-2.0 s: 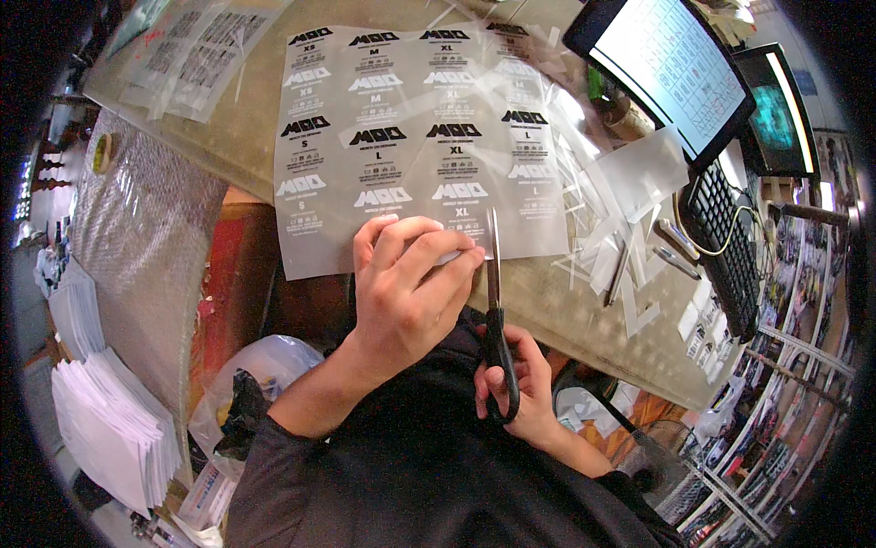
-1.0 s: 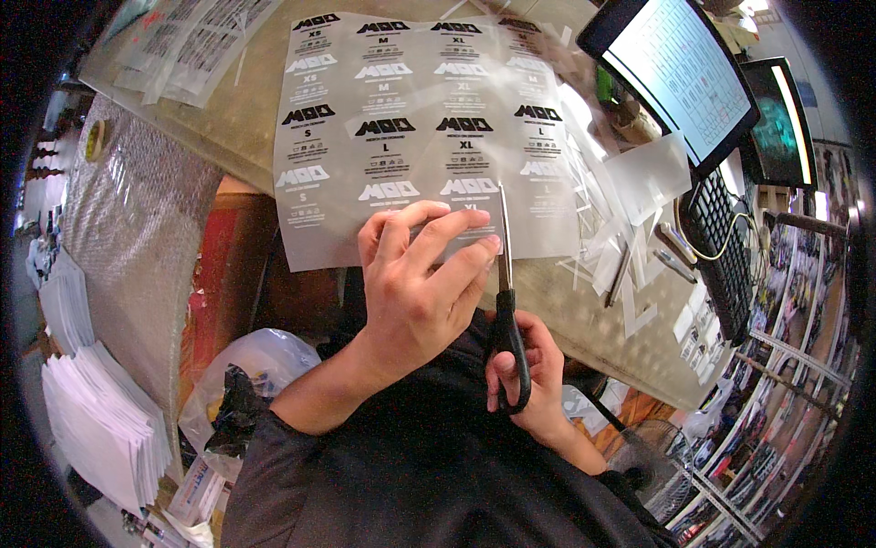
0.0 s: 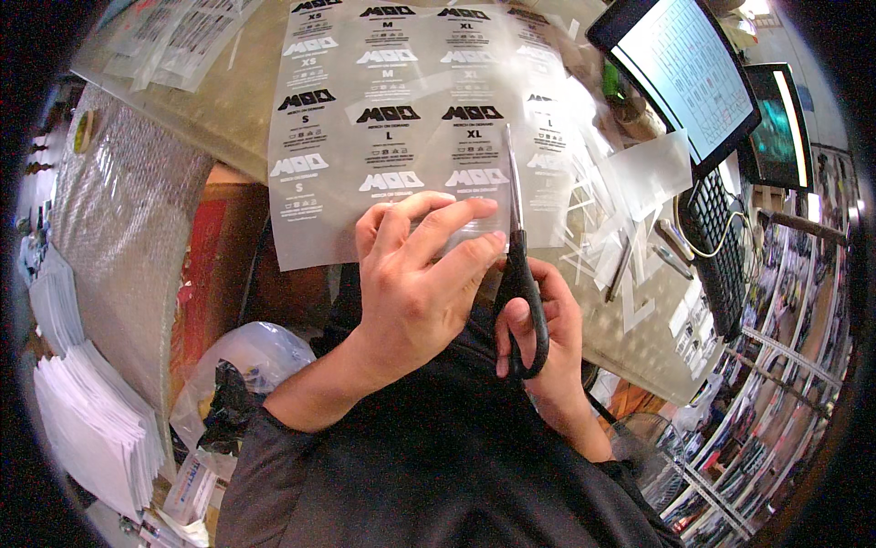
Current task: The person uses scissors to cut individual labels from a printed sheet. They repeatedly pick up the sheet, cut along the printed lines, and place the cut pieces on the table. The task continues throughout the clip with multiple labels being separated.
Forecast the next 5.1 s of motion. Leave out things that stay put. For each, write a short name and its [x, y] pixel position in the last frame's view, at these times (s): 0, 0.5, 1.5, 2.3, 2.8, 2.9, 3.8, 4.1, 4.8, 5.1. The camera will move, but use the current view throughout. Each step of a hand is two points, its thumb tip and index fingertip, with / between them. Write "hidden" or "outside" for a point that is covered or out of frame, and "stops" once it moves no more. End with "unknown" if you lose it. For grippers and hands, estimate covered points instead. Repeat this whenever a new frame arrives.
black-handled scissors: [517, 241] [519, 215] [520, 155] [518, 109] [517, 72] [518, 67] [643, 273] [644, 275] [605, 324] [568, 354]
translucent printed label sheet: [416, 121] [411, 119] [397, 119] [392, 121] [392, 122] [391, 123] [339, 79] stops
narrow printed label strip: hidden hidden hidden [539, 56] [539, 56] [539, 56] [595, 175] [527, 211] [426, 154] [500, 204]
left hand: [485, 256]/[492, 240] [475, 264]/[490, 244] [475, 261]/[493, 240] [483, 264]/[489, 250] [480, 266]/[487, 252] [480, 267]/[487, 254] [525, 257]/[547, 210] [380, 278]/[420, 205] [537, 173]/[539, 135] [539, 239]/[557, 205]
right hand: [502, 299]/[505, 262] [516, 256]/[505, 240] [509, 194]/[511, 182] [512, 140]/[509, 147] [518, 94]/[509, 113] [517, 90]/[508, 108] [634, 316]/[620, 273] [634, 320]/[622, 274] [583, 380]/[589, 326] [580, 405]/[542, 352]

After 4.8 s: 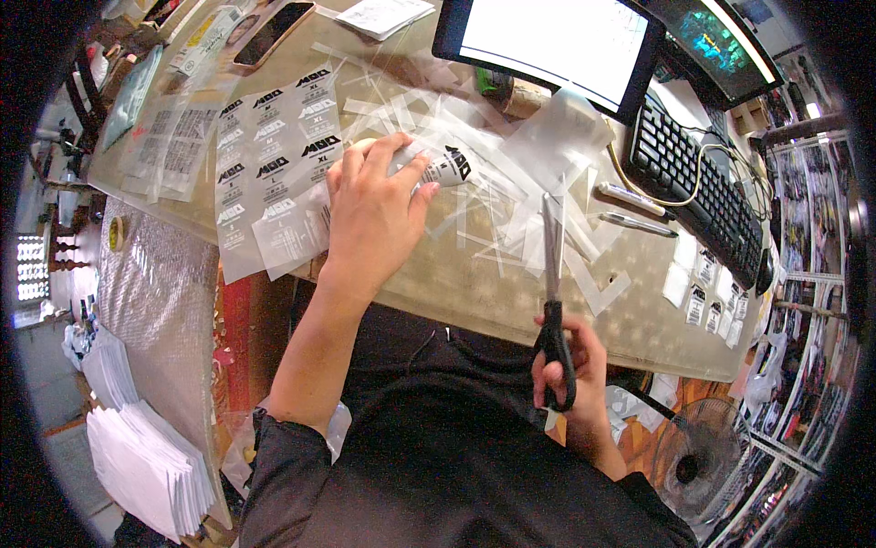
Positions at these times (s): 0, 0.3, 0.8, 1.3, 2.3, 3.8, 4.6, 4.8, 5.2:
black-handled scissors: [553, 310] [518, 348] [503, 329] [507, 327] [508, 328] [522, 324] [505, 369] [496, 373] [478, 375]
narrow printed label strip: [342, 205] [392, 225] [386, 251] [388, 251] [387, 250] [374, 206] [375, 203] [389, 204] [353, 219]
left hand: [432, 189]/[424, 158] [439, 244]/[446, 210] [471, 291]/[481, 260] [472, 294]/[484, 281] [473, 300]/[481, 287] [431, 256]/[436, 245] [392, 301]/[389, 289] [421, 294]/[389, 258] [397, 322]/[378, 287]
right hand: [535, 370]/[541, 316] [528, 396]/[502, 352] [494, 377]/[488, 344] [498, 377]/[491, 343] [495, 377]/[495, 344] [506, 369]/[506, 340] [520, 428]/[490, 376] [505, 427]/[478, 380] [488, 428]/[458, 379]

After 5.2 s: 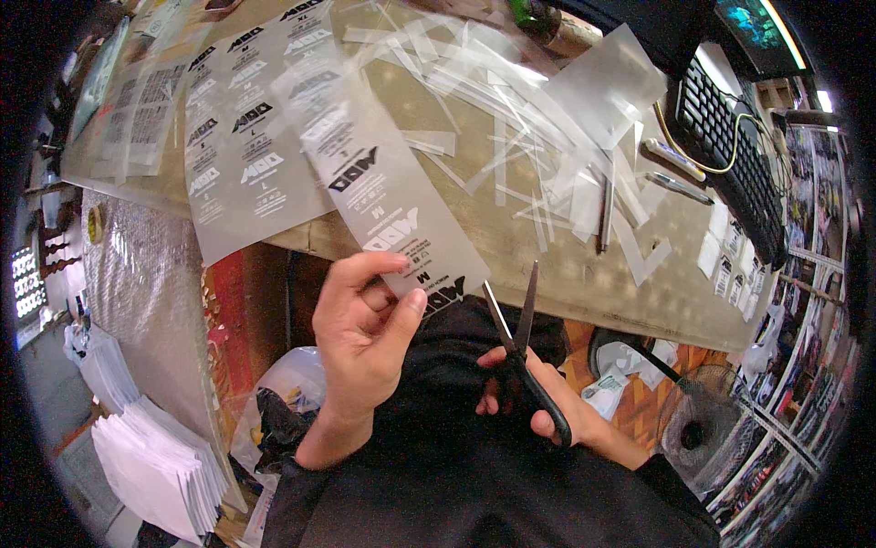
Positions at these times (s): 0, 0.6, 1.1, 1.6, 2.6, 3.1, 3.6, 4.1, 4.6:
black-handled scissors: [516, 358] [515, 336] [522, 355] [525, 362] [512, 353] [508, 341] stops
narrow printed label strip: [359, 175] [416, 185] [425, 192] [443, 192] [447, 177] [456, 172] stops
left hand: [420, 301]/[394, 260] [475, 312]/[474, 282] [478, 325]/[494, 300] [477, 331]/[494, 308] [480, 318]/[482, 290] [482, 315]/[485, 287] stops
right hand: [535, 424]/[488, 358] [521, 411]/[490, 342] [524, 420]/[498, 354] [527, 427]/[503, 361] [507, 423]/[493, 346] [502, 412]/[491, 339] [500, 409]/[492, 339] [490, 409]/[491, 341] [484, 409]/[491, 346]

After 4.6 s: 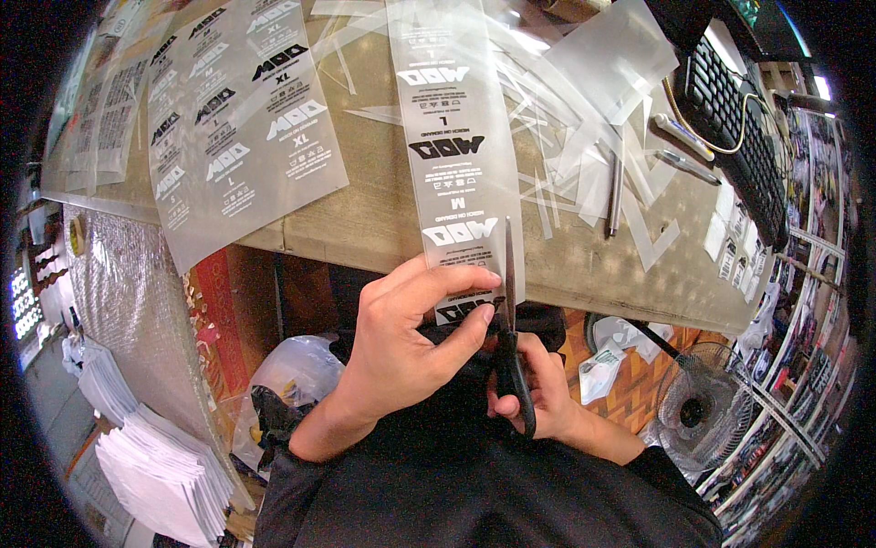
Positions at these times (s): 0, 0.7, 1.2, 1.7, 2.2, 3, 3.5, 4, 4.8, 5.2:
black-handled scissors: [508, 336] [509, 334] [509, 338] [534, 348] [536, 328] [533, 321] [536, 329] [542, 302] [541, 294] [551, 282]
narrow printed label strip: [450, 151] [447, 150] [447, 161] [471, 205] [485, 227] [482, 225] [486, 246] [499, 284] [496, 282] [505, 290]
left hand: [481, 309]/[487, 279] [480, 308]/[486, 277] [477, 308]/[471, 239] [470, 298]/[464, 214] [479, 321]/[473, 232] [479, 317]/[470, 224] [479, 224]/[454, 107] [496, 275]/[482, 153] [494, 271]/[478, 147] [504, 295]/[488, 155]
right hand: [485, 408]/[490, 339] [480, 405]/[491, 340] [480, 407]/[493, 346] [529, 428]/[503, 347] [515, 419]/[503, 333] [486, 408]/[502, 333] [507, 422]/[506, 332] [516, 405]/[509, 304] [493, 386]/[508, 301] [526, 388]/[525, 285]

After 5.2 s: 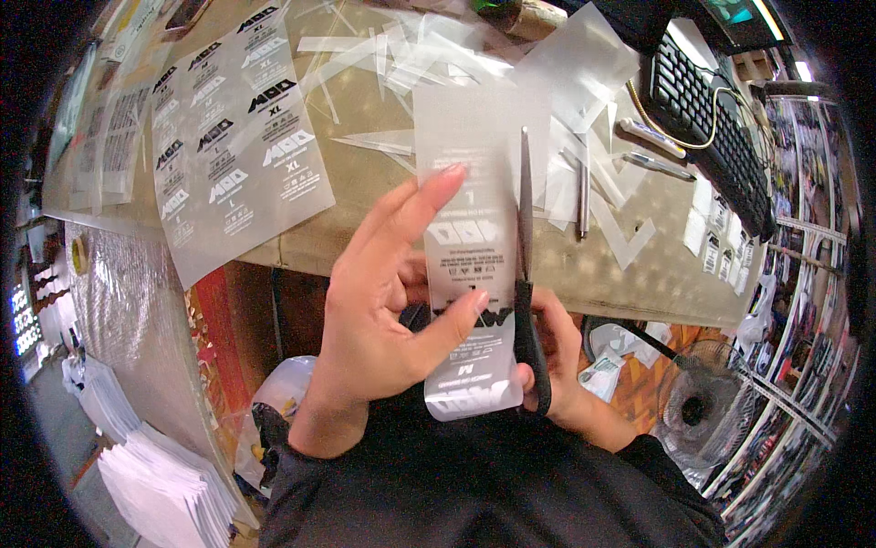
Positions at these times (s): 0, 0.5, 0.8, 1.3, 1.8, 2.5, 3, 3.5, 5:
black-handled scissors: [523, 282] [537, 269] [535, 261] [561, 286] [549, 279] [548, 271] [560, 207] [614, 120] [587, 228]
narrow printed label strip: [474, 288] [484, 304] [484, 290] [399, 281] [414, 283] [413, 275] [398, 199] [416, 119] [456, 122]
left hand: [475, 294]/[450, 169] [489, 326]/[457, 193] [481, 308]/[461, 189] [375, 294]/[457, 207] [378, 294]/[478, 218] [393, 297]/[475, 208] [413, 206]/[485, 118] [430, 98]/[414, 22] [478, 224]/[457, 159]
right hand: [504, 380]/[501, 288] [508, 372]/[512, 274] [491, 355]/[514, 266] [589, 368]/[539, 294] [570, 363]/[539, 288] [562, 359]/[538, 281] [565, 301]/[547, 234] [573, 181]/[582, 137] [567, 292]/[564, 232]

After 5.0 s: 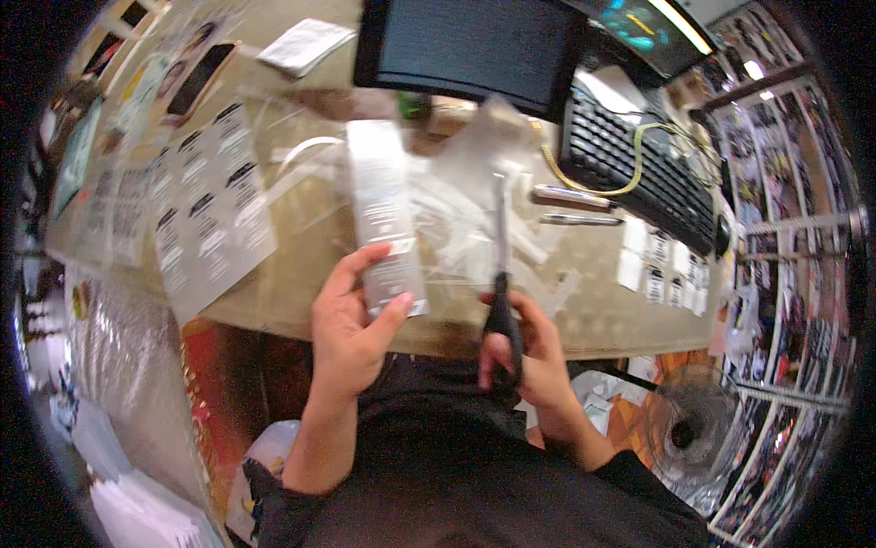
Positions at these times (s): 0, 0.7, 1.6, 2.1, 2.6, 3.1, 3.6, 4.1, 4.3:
black-handled scissors: [501, 288] [459, 365] [462, 360] [462, 363] [464, 366] [465, 367] [470, 355] stops
narrow printed label strip: [385, 219] [392, 232] [397, 240] [395, 246] [392, 245] [395, 250] [411, 255] [403, 259] [397, 253]
left hand: [407, 295]/[389, 248] [425, 307]/[406, 265] [430, 323]/[411, 278] [427, 325]/[408, 278] [428, 330]/[400, 269] [429, 330]/[401, 265] [441, 343]/[417, 277] [424, 325]/[399, 251] [405, 264]/[379, 198]
right hand: [486, 341]/[486, 294] [473, 424]/[447, 371] [468, 426]/[445, 364] [458, 434]/[445, 368] [454, 436]/[447, 373] [449, 437]/[445, 376] [469, 422]/[458, 365] [453, 426]/[456, 364] [452, 432]/[453, 369]

